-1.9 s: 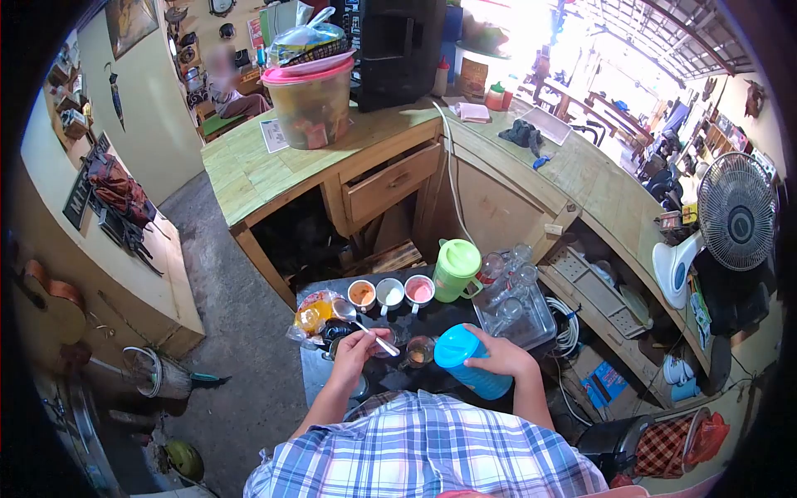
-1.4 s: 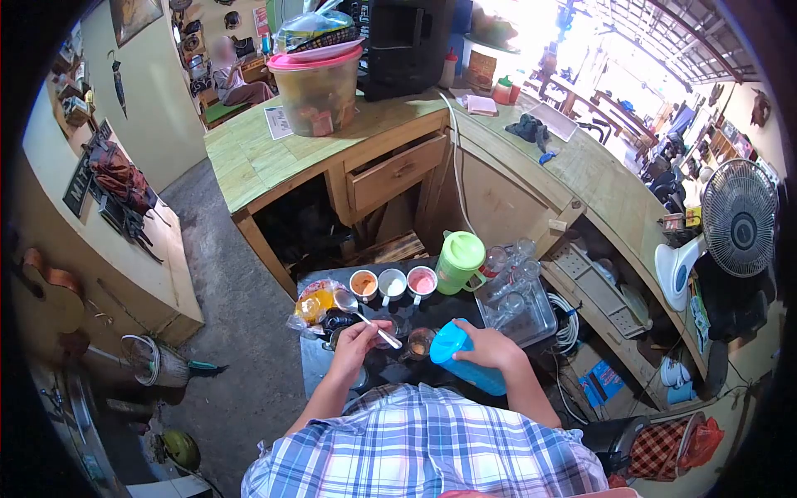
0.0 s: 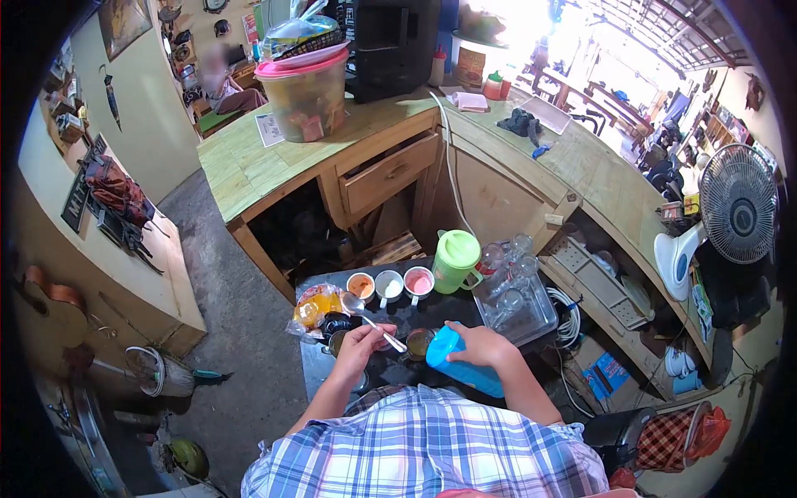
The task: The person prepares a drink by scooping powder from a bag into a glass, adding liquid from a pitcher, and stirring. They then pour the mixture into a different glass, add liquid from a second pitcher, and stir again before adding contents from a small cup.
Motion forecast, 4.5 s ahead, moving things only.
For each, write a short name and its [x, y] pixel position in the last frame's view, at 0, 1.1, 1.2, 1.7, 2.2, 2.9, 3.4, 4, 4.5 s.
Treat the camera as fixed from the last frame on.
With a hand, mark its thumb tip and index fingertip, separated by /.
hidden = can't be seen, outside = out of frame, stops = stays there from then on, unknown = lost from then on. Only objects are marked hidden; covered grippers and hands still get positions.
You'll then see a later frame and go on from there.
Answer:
blue plastic pitcher: [463, 361] [466, 293] [463, 294] stops
metal spoon: [374, 325] [374, 330] [372, 330] [384, 328] [410, 331] [453, 327] [473, 326] [461, 326] [440, 342]
left hand: [379, 327]/[392, 327] [380, 331]/[391, 330] [378, 331]/[390, 330] [392, 331]/[403, 332] [422, 339]/[432, 340] [424, 354]/[392, 337] [435, 374]/[413, 358] [420, 382]/[407, 368] [409, 368]/[403, 361]
right hand: [449, 361]/[450, 320] [484, 289]/[501, 272] [479, 293]/[497, 277] [476, 309]/[506, 295] [429, 349]/[422, 352] [473, 337]/[468, 336] [492, 335]/[487, 335] [481, 334]/[477, 339] [444, 340]/[446, 338]

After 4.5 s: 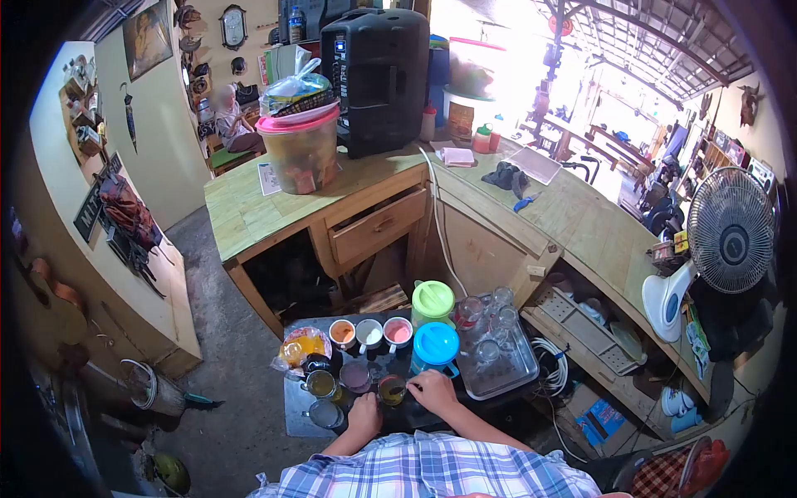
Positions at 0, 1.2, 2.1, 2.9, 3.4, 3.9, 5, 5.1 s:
left hand: [379, 409]/[374, 403] [383, 396]/[382, 393] [392, 406]/[385, 395] stops

